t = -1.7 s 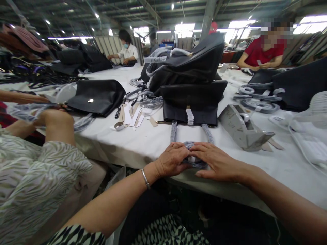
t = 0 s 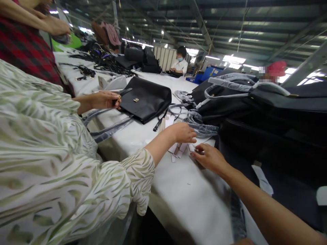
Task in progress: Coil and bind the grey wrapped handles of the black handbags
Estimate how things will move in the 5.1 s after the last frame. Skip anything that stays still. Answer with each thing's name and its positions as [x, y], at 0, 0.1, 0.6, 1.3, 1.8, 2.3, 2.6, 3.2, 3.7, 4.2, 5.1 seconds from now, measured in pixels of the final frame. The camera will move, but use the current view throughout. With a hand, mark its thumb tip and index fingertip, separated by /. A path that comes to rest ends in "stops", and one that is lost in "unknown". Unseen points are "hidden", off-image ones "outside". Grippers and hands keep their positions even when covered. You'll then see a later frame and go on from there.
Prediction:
tan and white cardboard strip: [200, 156] [200, 156] [200, 156] [296, 233] outside outside outside outside outside outside outside
left hand: [193, 142]/[188, 143] [190, 144]/[184, 143] [191, 148]/[187, 149] outside outside outside outside outside outside outside/[278, 239] outside
right hand: [192, 151]/[196, 148] [189, 150]/[196, 150] [199, 145]/[199, 146] outside outside outside outside unknown

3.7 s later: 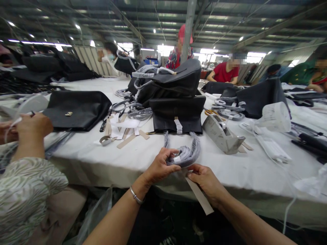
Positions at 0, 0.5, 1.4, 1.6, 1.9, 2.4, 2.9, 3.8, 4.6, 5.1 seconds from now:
tan and white cardboard strip: [199, 195] [199, 188] [190, 185] [192, 186] [188, 184] [188, 183] [191, 188] [178, 186] stops
left hand: [182, 168]/[178, 152] [180, 172]/[177, 148] [182, 176]/[180, 165] [182, 176]/[180, 165] [182, 174]/[180, 166] [183, 173]/[184, 165] [183, 174]/[184, 165] [182, 172]/[183, 166] [182, 172]/[183, 165] [182, 173]/[183, 162]
right hand: [186, 174]/[185, 171] [183, 169]/[183, 168] [187, 162]/[183, 158] [185, 162]/[181, 163] [184, 161]/[180, 162] [191, 165]/[187, 161] [200, 189]/[190, 185] [186, 164]/[182, 161] [183, 165]/[185, 167] [185, 163]/[183, 162]

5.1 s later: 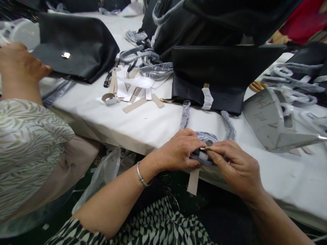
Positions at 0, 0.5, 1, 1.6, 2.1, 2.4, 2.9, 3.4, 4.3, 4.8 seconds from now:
coiled grey wrapped strap and handles: [205, 146] [206, 148] [206, 146] [209, 148] [211, 150] [211, 146] [206, 147] [206, 148] [204, 139] [201, 142]
tan and white cardboard strip: [194, 178] [193, 176] [197, 176] [197, 173] [206, 158] [207, 152] [207, 146] [207, 149] [206, 135] [205, 140]
left hand: [202, 163]/[206, 150] [201, 163]/[204, 154] [200, 163]/[205, 151] [200, 162]/[204, 154] [204, 158]/[205, 154] [202, 157]/[203, 157] [200, 153]/[205, 145] [205, 156]/[204, 149] [204, 149]/[200, 153] [203, 151]/[196, 150]
right hand: [210, 152]/[208, 151] [213, 153]/[208, 151] [212, 152]/[210, 151] [213, 190]/[210, 183] [214, 169]/[206, 165] [213, 156]/[207, 154] [207, 149]/[206, 143] [205, 149]/[208, 148] [208, 140]/[204, 141] [206, 144]/[201, 146]

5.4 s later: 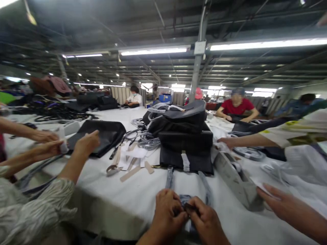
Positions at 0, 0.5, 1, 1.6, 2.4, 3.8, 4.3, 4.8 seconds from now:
coiled grey wrapped strap and handles: [186, 206] [188, 207] [189, 208] [190, 207] [189, 208] [188, 207] [189, 208] [191, 210]
tan and white cardboard strip: [188, 208] [189, 210] [189, 221] [187, 224] [188, 221] [189, 228] stops
left hand: [187, 213]/[183, 215] [190, 215]/[188, 216] [185, 211]/[188, 212] [190, 218]/[186, 219] [184, 209]/[186, 212] [186, 228]/[185, 230] [189, 226]/[187, 225] [188, 224]/[186, 221]
right hand: [189, 205]/[190, 214] [189, 214]/[189, 216] [194, 221]/[189, 220] [190, 235]/[189, 222] [189, 229]/[189, 218] [194, 225]/[191, 221] [195, 226]/[190, 216] [193, 225]/[188, 215]

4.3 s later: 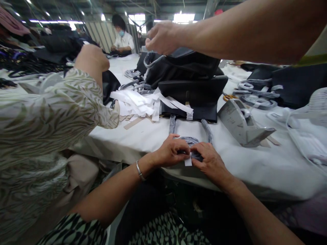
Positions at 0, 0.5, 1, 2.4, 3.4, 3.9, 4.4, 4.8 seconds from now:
tan and white cardboard strip: [188, 159] [188, 159] [188, 159] [189, 155] [186, 153] stops
left hand: [188, 157]/[187, 156] [188, 156]/[187, 154] [187, 155]/[185, 156] [186, 160]/[185, 158] [183, 156]/[183, 151] stops
right hand: [193, 156]/[189, 151] [192, 156]/[188, 150] [193, 156]/[187, 151] [194, 160]/[187, 151] [231, 80]/[230, 78] [182, 102]/[182, 98] unknown

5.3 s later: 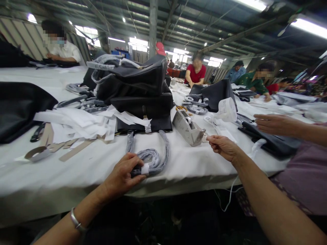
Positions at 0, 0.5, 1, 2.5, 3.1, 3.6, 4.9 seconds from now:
coiled grey wrapped strap and handles: [147, 162] [147, 162] [147, 161] [145, 161] [146, 162] [147, 156] [146, 137]
tan and white cardboard strip: [145, 169] [145, 169] [145, 169] [145, 168] [146, 170] [142, 161] [134, 151]
piece of clear tape: [205, 135] [205, 139] [205, 139] [144, 174] [144, 178] [142, 169] hidden
left hand: [142, 175]/[142, 167] [142, 175]/[142, 167] [142, 175]/[142, 167] [143, 176]/[146, 167] [143, 176]/[146, 167] [143, 170]/[142, 162] [131, 151]/[137, 148]
right hand: [207, 140]/[210, 142] [206, 141]/[206, 141] [205, 141]/[208, 143] [141, 173]/[145, 181] [142, 183]/[143, 183] [142, 174]/[144, 174] [142, 150]/[149, 148]

